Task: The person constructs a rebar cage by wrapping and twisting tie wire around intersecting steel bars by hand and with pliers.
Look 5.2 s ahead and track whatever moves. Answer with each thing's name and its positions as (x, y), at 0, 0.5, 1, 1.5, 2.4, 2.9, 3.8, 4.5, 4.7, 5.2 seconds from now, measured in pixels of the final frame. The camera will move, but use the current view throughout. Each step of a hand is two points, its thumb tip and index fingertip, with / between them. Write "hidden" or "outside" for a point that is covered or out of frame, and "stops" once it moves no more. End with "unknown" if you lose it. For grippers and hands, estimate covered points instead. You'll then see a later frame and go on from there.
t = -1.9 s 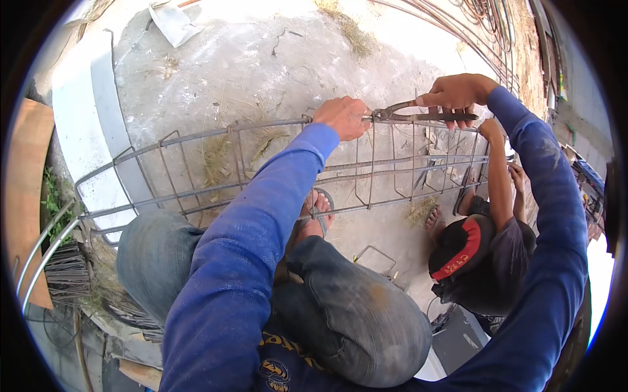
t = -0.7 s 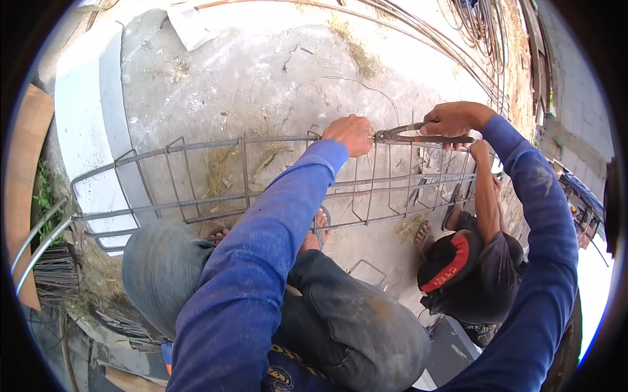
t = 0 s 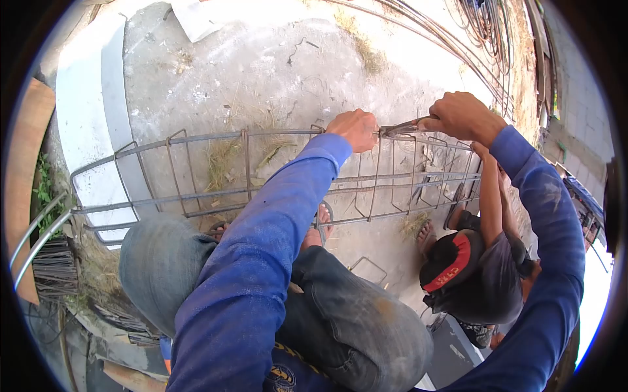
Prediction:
long-handled steel pliers: (406, 127) (409, 123) (408, 130) (410, 131) (410, 136) (414, 142) (375, 229) (364, 251) (357, 258) (361, 275)
thin tie wire: (378, 132) (378, 133) (377, 132) (378, 134) (379, 138) (378, 137) hidden hidden hidden (422, 244)
left hand: (371, 138)/(372, 130) (372, 140)/(371, 134) (372, 140)/(369, 133) (372, 140)/(370, 135) (374, 145)/(375, 135) (375, 144)/(376, 133) (413, 211)/(403, 182) (348, 251)/(322, 244) (364, 259)/(338, 253) (424, 254)/(396, 246)
right hand: (422, 126)/(444, 119) (443, 118)/(434, 98) (438, 139)/(444, 132) (448, 137)/(436, 115) (449, 162)/(448, 149) (438, 162)/(450, 161) (380, 267)/(379, 253) (365, 281)/(369, 265) (358, 283)/(365, 270) (366, 289)/(372, 278)

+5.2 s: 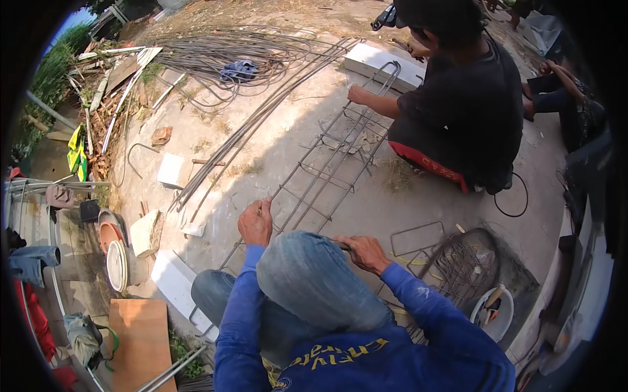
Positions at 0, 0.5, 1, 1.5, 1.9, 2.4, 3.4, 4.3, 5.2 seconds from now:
long-handled steel pliers: (339, 244) (372, 233) (380, 234) (392, 236) stops
thin tie wire: (268, 199) (234, 213) (223, 237) (200, 263) (202, 273) (205, 275) (206, 293) (193, 308) (172, 315)
left hand: (270, 200)/(263, 214) (239, 214)/(238, 220) (240, 243)/(241, 245) (189, 267)/(201, 255) (203, 277)/(203, 270) (207, 290)/(202, 280) (202, 300)/(219, 310) (175, 319)/(186, 325) (143, 337)/(156, 339)
right hand: (349, 248)/(338, 238) (378, 216)/(382, 212) (184, 217)/(198, 236) (203, 268)/(208, 265) (206, 271)/(200, 265) (213, 280)/(214, 271) (214, 291)/(212, 283) (222, 293)/(215, 286) (211, 302)/(198, 291)

